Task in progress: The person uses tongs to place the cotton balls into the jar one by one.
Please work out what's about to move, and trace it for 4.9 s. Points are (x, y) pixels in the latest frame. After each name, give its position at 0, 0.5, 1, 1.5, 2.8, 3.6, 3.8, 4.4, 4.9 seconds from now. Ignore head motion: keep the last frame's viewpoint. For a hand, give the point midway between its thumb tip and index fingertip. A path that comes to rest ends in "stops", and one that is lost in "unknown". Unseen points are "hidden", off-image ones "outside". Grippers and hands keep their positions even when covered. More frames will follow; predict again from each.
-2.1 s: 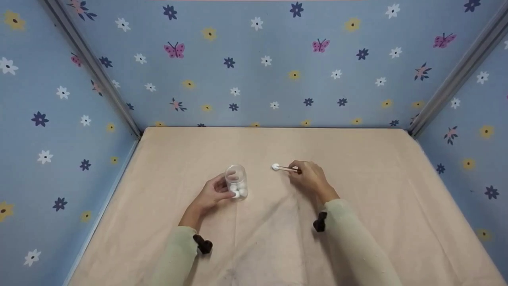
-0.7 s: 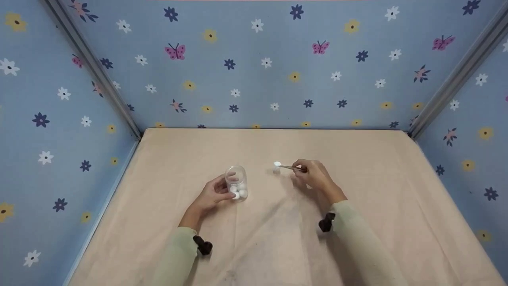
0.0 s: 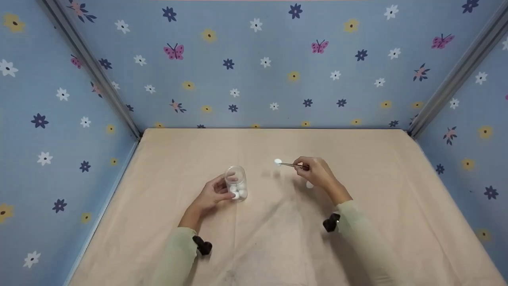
metal tweezers: (294, 165) (291, 163) (287, 160) (278, 160) (254, 166) (254, 168) (257, 168) (273, 175) (284, 181)
white cotton ball: (278, 161) (275, 158) (269, 156) (260, 156) (234, 165) hidden hidden hidden hidden
right hand: (289, 163) (286, 161) (282, 158) (273, 158) (250, 164) (251, 165) (253, 166) (268, 172) (280, 178)

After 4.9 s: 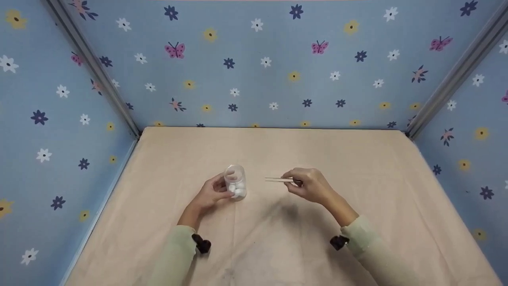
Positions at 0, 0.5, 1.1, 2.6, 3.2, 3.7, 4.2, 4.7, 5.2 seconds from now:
metal tweezers: (283, 180) (303, 179) (324, 185) (328, 182) (324, 184) (324, 185) (324, 184) (326, 182) (325, 176)
right hand: (279, 177) (297, 177) (316, 182) (322, 180) (318, 183) (317, 184) (317, 184) (319, 180) (320, 175)

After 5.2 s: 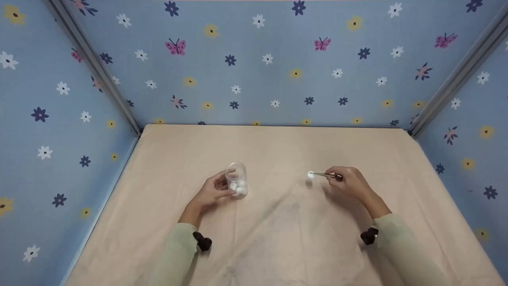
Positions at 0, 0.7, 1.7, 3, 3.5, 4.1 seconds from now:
metal tweezers: (326, 175) (323, 173) (311, 169) (287, 160) (277, 159) (263, 160)
white cotton ball: (310, 175) (307, 172) (294, 168) (270, 161) (260, 160) (247, 161)
right hand: (321, 173) (317, 170) (305, 166) (281, 158) (271, 157) (258, 157)

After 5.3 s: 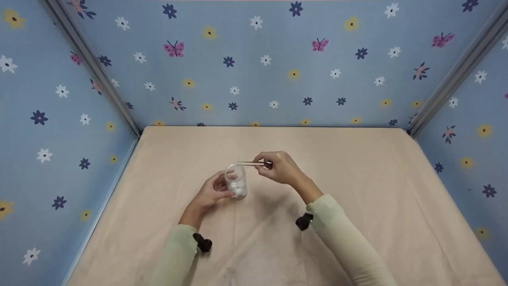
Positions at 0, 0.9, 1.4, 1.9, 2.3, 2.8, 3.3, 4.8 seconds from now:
metal tweezers: (255, 164) (274, 160) (287, 160) (292, 163) (297, 161) (299, 169) (298, 178) (299, 188)
right hand: (251, 162) (269, 157) (283, 159) (287, 161) (290, 161) (290, 164) (290, 172) (292, 177)

